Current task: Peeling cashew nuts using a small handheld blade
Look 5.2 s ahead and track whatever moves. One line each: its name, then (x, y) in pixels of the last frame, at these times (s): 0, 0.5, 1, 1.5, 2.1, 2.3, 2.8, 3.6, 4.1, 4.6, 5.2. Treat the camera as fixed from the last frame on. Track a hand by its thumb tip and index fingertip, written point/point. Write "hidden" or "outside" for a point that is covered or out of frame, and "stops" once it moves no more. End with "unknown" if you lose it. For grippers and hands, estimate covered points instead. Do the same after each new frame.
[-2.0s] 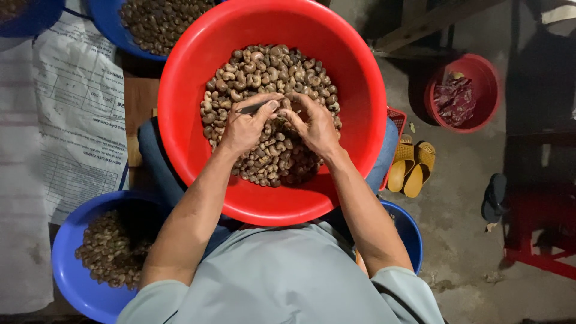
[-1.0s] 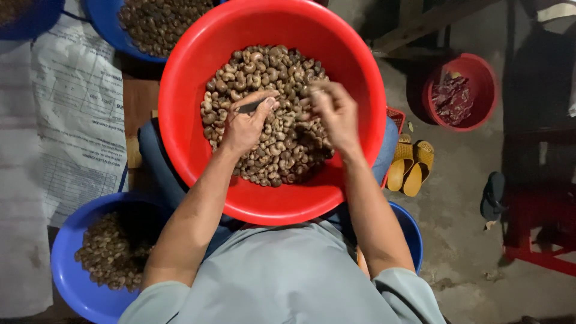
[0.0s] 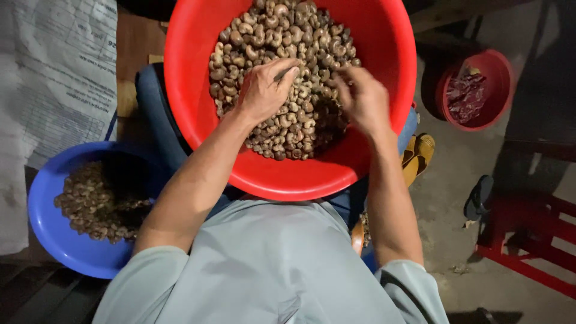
small dark peeling blade: (282, 75) (286, 81) (283, 79) (276, 74) (268, 69) (268, 67) (272, 71) stops
handful of brown cashew nuts: hidden hidden hidden (308, 75) (307, 70) (307, 69) (307, 71) (309, 71) (310, 71) (311, 74) (339, 68)
left hand: (295, 72)/(297, 60) (299, 77)/(304, 73) (302, 75)/(306, 72) (305, 68)/(311, 62) (299, 63)/(307, 58) (297, 60)/(303, 55) (301, 66)/(306, 62) (300, 65)/(306, 60) (298, 66)/(304, 61) (302, 67)/(306, 63) (295, 68)/(303, 60)
right hand: (335, 80)/(337, 71) (307, 101)/(317, 91) (312, 94)/(319, 89) (311, 71)/(308, 59) (311, 73)/(308, 62) (310, 73)/(307, 64) (309, 74)/(310, 65) (311, 76)/(312, 66) (314, 73)/(316, 63) (310, 76)/(318, 61) (329, 70)/(337, 61)

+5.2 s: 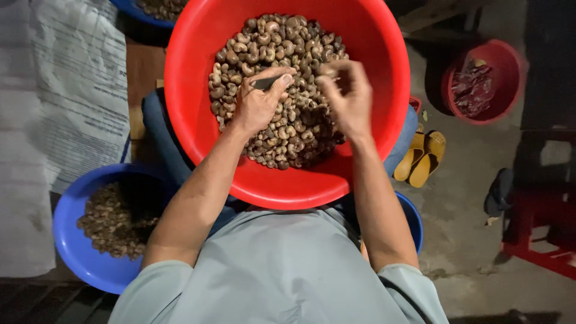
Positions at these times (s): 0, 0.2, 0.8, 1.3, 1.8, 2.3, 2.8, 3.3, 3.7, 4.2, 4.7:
handful of brown cashew nuts: (329, 75) (423, 80) hidden hidden hidden hidden hidden hidden hidden hidden hidden
right hand: (320, 77)/(328, 68) (415, 81)/(424, 76) (424, 107)/(431, 97) (318, 99)/(329, 89) (300, 81)/(304, 84) (298, 78)/(296, 66) (295, 82)/(293, 67) (292, 86)/(293, 72) (295, 83)/(297, 71) (300, 78)/(299, 66) (297, 83)/(303, 76)

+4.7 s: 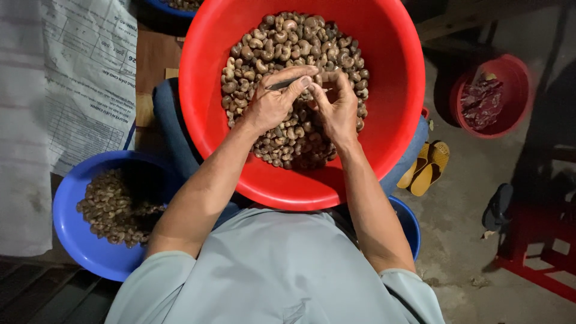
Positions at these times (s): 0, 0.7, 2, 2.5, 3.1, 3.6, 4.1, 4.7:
small dark peeling blade: (282, 85) (281, 84) (292, 85) (290, 86) (293, 88) (279, 81) (283, 84) (283, 86)
handful of brown cashew nuts: (316, 83) (316, 86) (461, 131) hidden hidden hidden hidden hidden
left hand: (307, 76)/(317, 69) (310, 78)/(318, 72) (306, 84)/(309, 71) (303, 85)/(307, 72) (305, 85)/(309, 72) (301, 72)/(312, 68) (310, 83)/(321, 79) (310, 87)/(321, 80)
right hand: (312, 83)/(318, 77) (313, 81)/(318, 70) (452, 120)/(462, 115) (431, 134)/(443, 129) (339, 109)/(348, 96) (315, 82)/(314, 70) (316, 89)/(319, 73) (313, 92)/(321, 71)

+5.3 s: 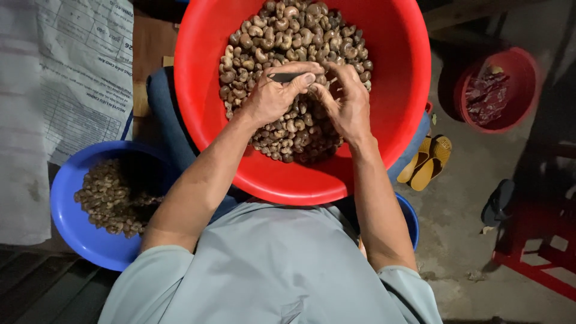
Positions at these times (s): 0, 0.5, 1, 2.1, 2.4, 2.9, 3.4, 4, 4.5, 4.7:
handful of brown cashew nuts: (320, 80) (321, 80) (325, 72) (438, 139) hidden hidden hidden hidden hidden hidden
left hand: (311, 77)/(322, 70) (313, 78)/(322, 69) (310, 72)/(320, 61) (303, 67)/(309, 58) (304, 68)/(310, 61) (306, 72)/(309, 61) (306, 69)/(314, 58) (311, 69)/(323, 64) (309, 72)/(322, 67) (307, 69)/(317, 59)
right hand: (313, 85)/(325, 64) (316, 83)/(321, 61) (328, 77)/(320, 64) (454, 121)/(449, 122) (456, 111)/(458, 107) (338, 84)/(348, 73) (315, 73)/(315, 72) (317, 78)/(319, 57) (316, 79)/(319, 59) (314, 82)/(318, 60)

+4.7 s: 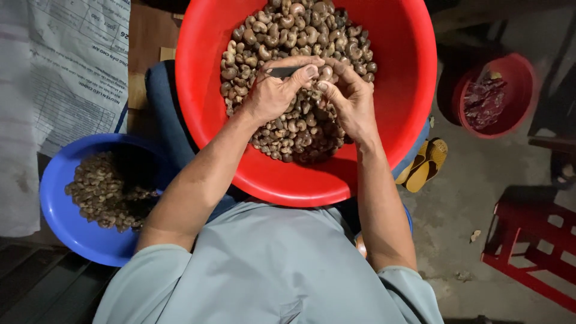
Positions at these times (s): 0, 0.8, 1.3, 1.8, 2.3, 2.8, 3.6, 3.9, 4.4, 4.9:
small dark peeling blade: (284, 71) (285, 71) (287, 75) (285, 74) (286, 72) (291, 72) (295, 76) (298, 78) (296, 79) (286, 71)
handful of brown cashew nuts: (325, 75) (323, 74) (323, 77) (322, 81) (390, 83) (454, 138) hidden hidden hidden hidden
left hand: (313, 70)/(323, 60) (317, 68)/(324, 66) (320, 71)/(325, 65) (316, 70)/(321, 66) (311, 67)/(314, 62) (310, 71)/(313, 64) (309, 73)/(311, 61) (309, 76)/(312, 63) (308, 74)/(312, 70) (310, 68)/(314, 57)
right hand: (319, 84)/(323, 61) (319, 82)/(328, 55) (317, 84)/(327, 57) (320, 84)/(326, 64) (381, 86)/(396, 68) (447, 133)/(460, 125) (314, 77)/(319, 75) (314, 79)/(322, 68) (319, 90)/(330, 74) (317, 71)/(322, 63)

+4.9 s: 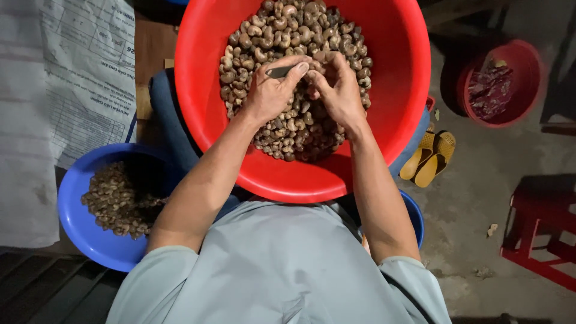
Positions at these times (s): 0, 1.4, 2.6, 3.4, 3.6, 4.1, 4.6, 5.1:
small dark peeling blade: (280, 72) (270, 67) (285, 75) (290, 79) (290, 76) (277, 72) stops
handful of brown cashew nuts: (315, 68) (309, 70) (439, 135) hidden hidden hidden hidden hidden
handful of brown cashew nuts: hidden hidden hidden hidden (330, 68) (313, 70) stops
right hand: (309, 70)/(314, 62) (307, 77)/(310, 60) (454, 125)/(463, 119) (322, 73)/(334, 68) (319, 72)/(330, 65) (316, 69)/(308, 56) (313, 71)/(311, 60) (313, 72)/(312, 62)

